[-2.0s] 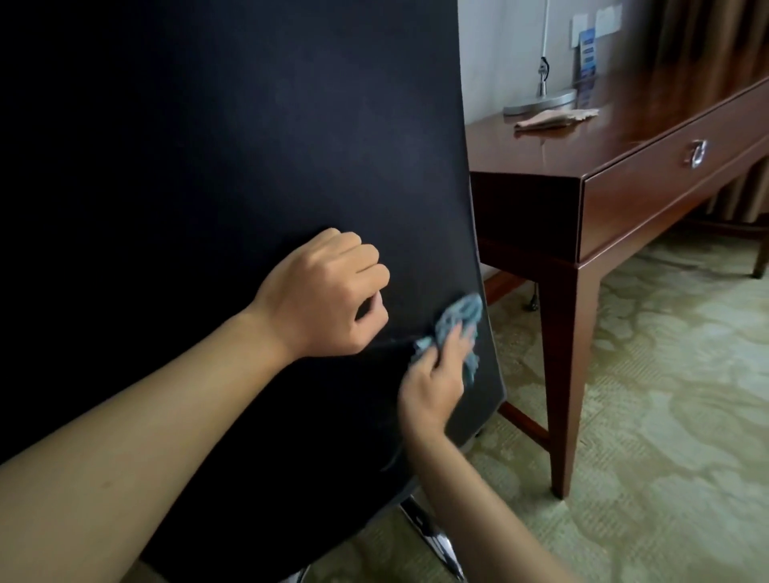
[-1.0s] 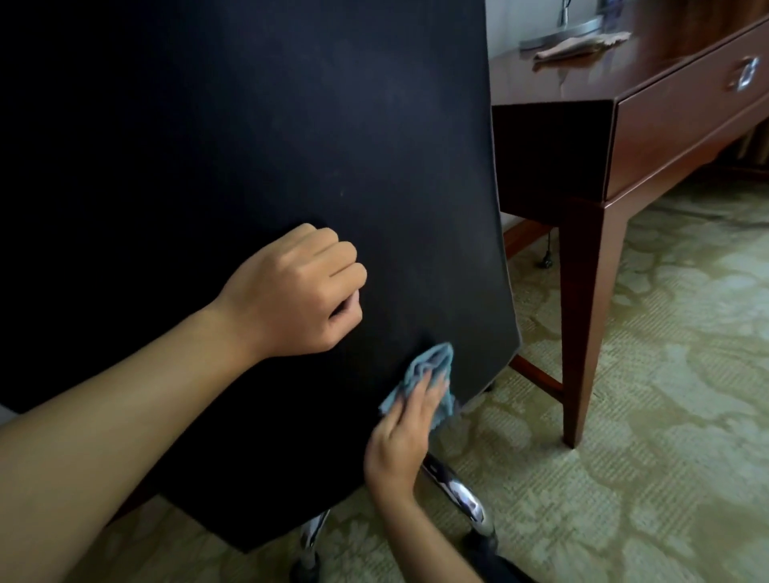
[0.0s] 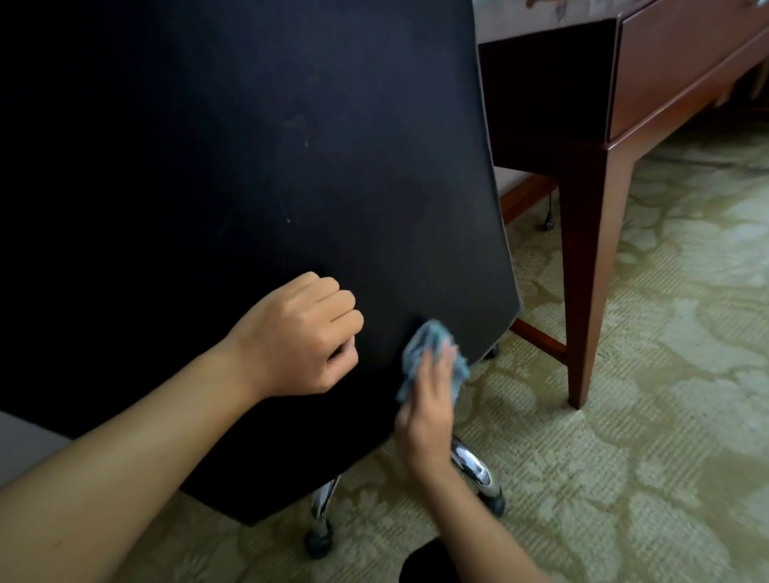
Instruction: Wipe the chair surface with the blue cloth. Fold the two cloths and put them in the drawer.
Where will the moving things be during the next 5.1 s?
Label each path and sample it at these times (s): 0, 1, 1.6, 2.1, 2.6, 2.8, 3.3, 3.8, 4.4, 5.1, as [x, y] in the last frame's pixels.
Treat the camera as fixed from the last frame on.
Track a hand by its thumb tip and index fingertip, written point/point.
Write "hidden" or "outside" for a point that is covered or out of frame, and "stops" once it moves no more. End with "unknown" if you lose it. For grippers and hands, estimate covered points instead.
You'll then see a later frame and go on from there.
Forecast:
blue cloth: [433, 358] [381, 248] [273, 94] outside [146, 276] [103, 231] hidden hidden hidden hidden
left hand: [352, 322]/[336, 337] [335, 288]/[319, 309] [166, 171]/[175, 219] outside outside [1, 305]/[34, 305] unknown
right hand: [423, 379]/[432, 336] [337, 287]/[353, 227] [259, 159]/[225, 84] [128, 26]/outside [130, 334]/[71, 321] [137, 257]/[92, 231] unknown

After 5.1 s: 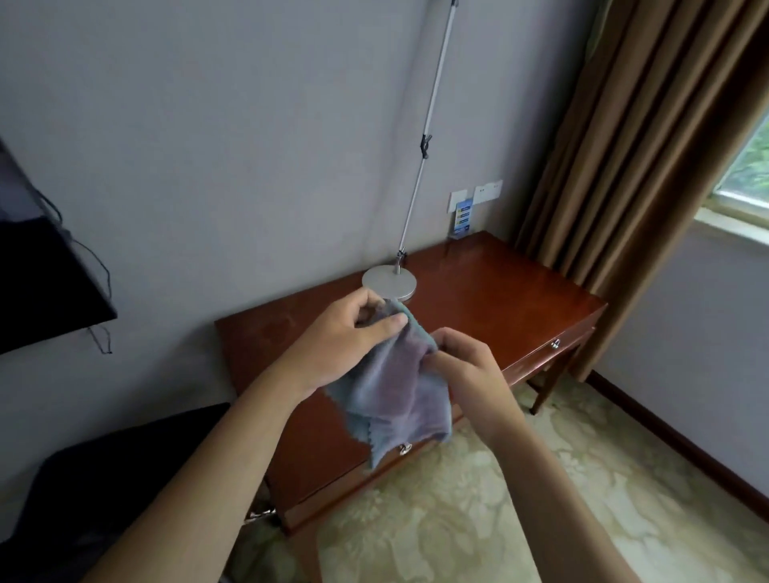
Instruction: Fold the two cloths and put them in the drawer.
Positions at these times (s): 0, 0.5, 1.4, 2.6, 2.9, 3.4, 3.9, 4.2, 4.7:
blue cloth: [392, 385] [407, 315] [382, 267] [367, 285] [310, 236] [330, 383] [330, 393] [324, 403] [321, 421]
left hand: [403, 317]/[392, 321] [391, 279]/[398, 274] [373, 265]/[374, 265] [338, 267]/[334, 269] [296, 246]/[297, 241] [324, 405]/[321, 396] [335, 427]/[337, 422] [308, 444]/[319, 433] [294, 476]/[306, 452]
right hand: [419, 359]/[415, 361] [403, 287]/[394, 277] [392, 244]/[397, 255] [373, 265]/[372, 258] [337, 244]/[336, 236] [360, 386]/[352, 387] [364, 407]/[364, 409] [314, 375]/[306, 373] [310, 385]/[304, 387]

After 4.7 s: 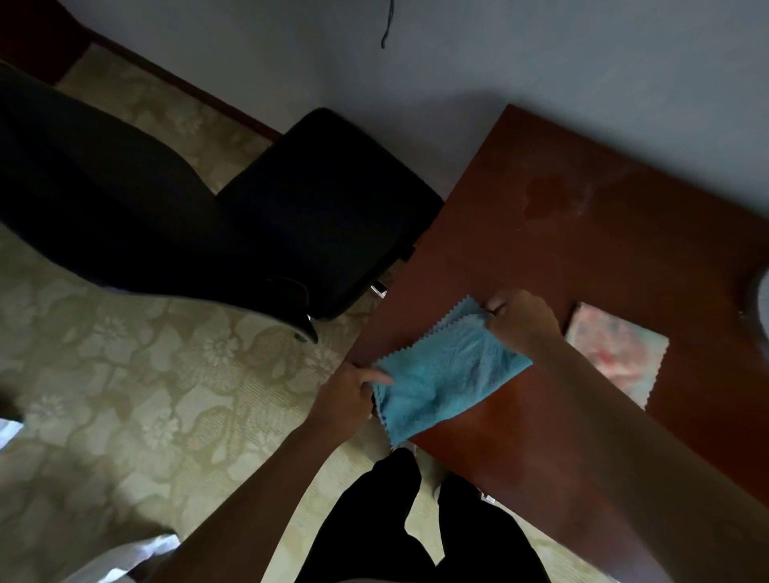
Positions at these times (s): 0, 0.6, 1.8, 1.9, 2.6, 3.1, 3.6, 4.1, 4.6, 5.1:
blue cloth: [445, 373] [433, 367] [516, 276] [531, 276] [475, 317] [462, 325] [512, 333] [492, 323] [505, 337] [509, 349]
pink and cream cloth: [619, 349] [619, 349] [619, 349] [619, 349] [619, 349] [619, 349] [619, 349] [619, 349] [609, 358] [596, 356]
left hand: [362, 385]/[394, 384] [365, 361]/[367, 351] [393, 243]/[404, 225] [417, 246]/[438, 205] [387, 331]/[398, 329] [408, 324]/[396, 325] [501, 317]/[494, 323] [523, 353]/[506, 348] [568, 366]/[544, 363] [573, 356]/[556, 356]
right hand: [489, 320]/[482, 310] [456, 310]/[454, 298] [649, 285]/[658, 273] [656, 302]/[665, 293] [540, 374]/[533, 344] [507, 366]/[509, 321] [538, 386]/[530, 352] [609, 402]/[600, 368] [640, 397]/[636, 368] [651, 395]/[648, 392]

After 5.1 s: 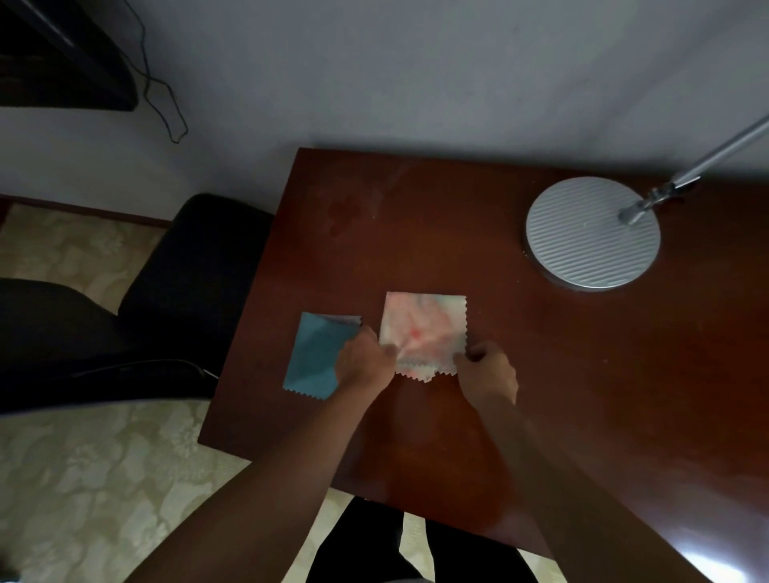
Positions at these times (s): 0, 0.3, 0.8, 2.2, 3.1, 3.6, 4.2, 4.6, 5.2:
pink and cream cloth: [423, 333] [434, 332] [422, 339] [454, 336] [404, 198] [365, 159] [347, 195] [396, 106] [452, 354]
left hand: [391, 341]/[380, 346] [403, 325]/[401, 329] [398, 352]/[394, 355] [451, 321]/[457, 312] outside/[394, 44] [340, 145]/[387, 54] [288, 125]/[281, 148] [337, 68]/[311, 76] [412, 398]/[405, 396]
right hand: [460, 352]/[465, 350] [467, 355]/[460, 352] [440, 372]/[451, 333] [475, 320]/[467, 300] [409, 28]/[406, 44] [386, 40]/[389, 16] [388, 73]/[394, 64] [470, 48]/[469, 7] [478, 396]/[473, 385]

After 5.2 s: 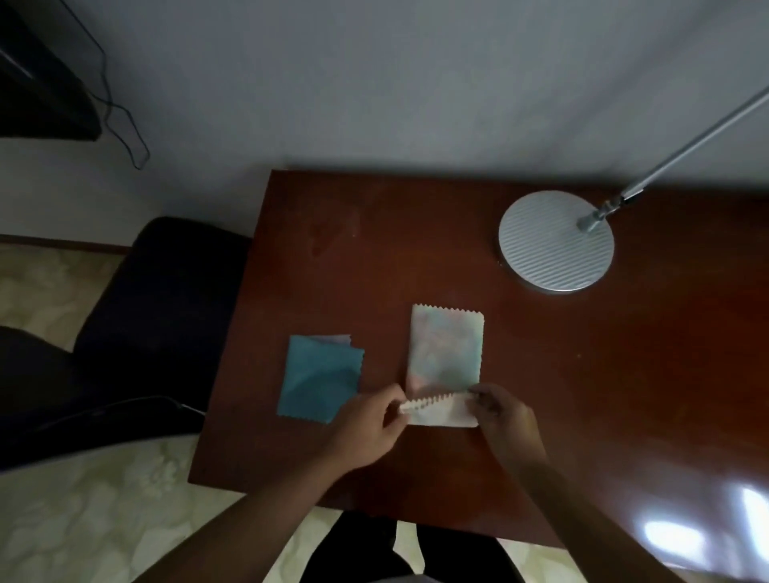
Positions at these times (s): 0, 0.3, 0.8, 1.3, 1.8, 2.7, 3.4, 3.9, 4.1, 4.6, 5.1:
blue cloth: [321, 379] [321, 379] [321, 379] [321, 379] [320, 408] [236, 564] outside [250, 551] [250, 551] [250, 551] hidden
pink and cream cloth: [443, 364] [447, 345] [449, 341] [422, 365] [349, 385] [283, 544] outside [293, 555] [293, 555] [293, 555] hidden
wooden desk drawer with metal pull: hidden hidden hidden hidden [372, 512] [376, 558] outside outside outside [363, 567] [364, 537]
left hand: [411, 412]/[404, 410] [414, 322]/[413, 328] [427, 338]/[409, 318] [412, 374]/[402, 361] [317, 401]/[306, 404] [249, 571]/[247, 550] outside [229, 578]/[220, 542] outside [222, 534]/[178, 537] [241, 470]/[271, 480]
right hand: [471, 403]/[467, 392] [476, 321]/[482, 307] [480, 325]/[498, 288] [471, 386]/[481, 357] [404, 525]/[399, 529] [365, 573]/outside outside outside outside outside [458, 505]/[438, 503]

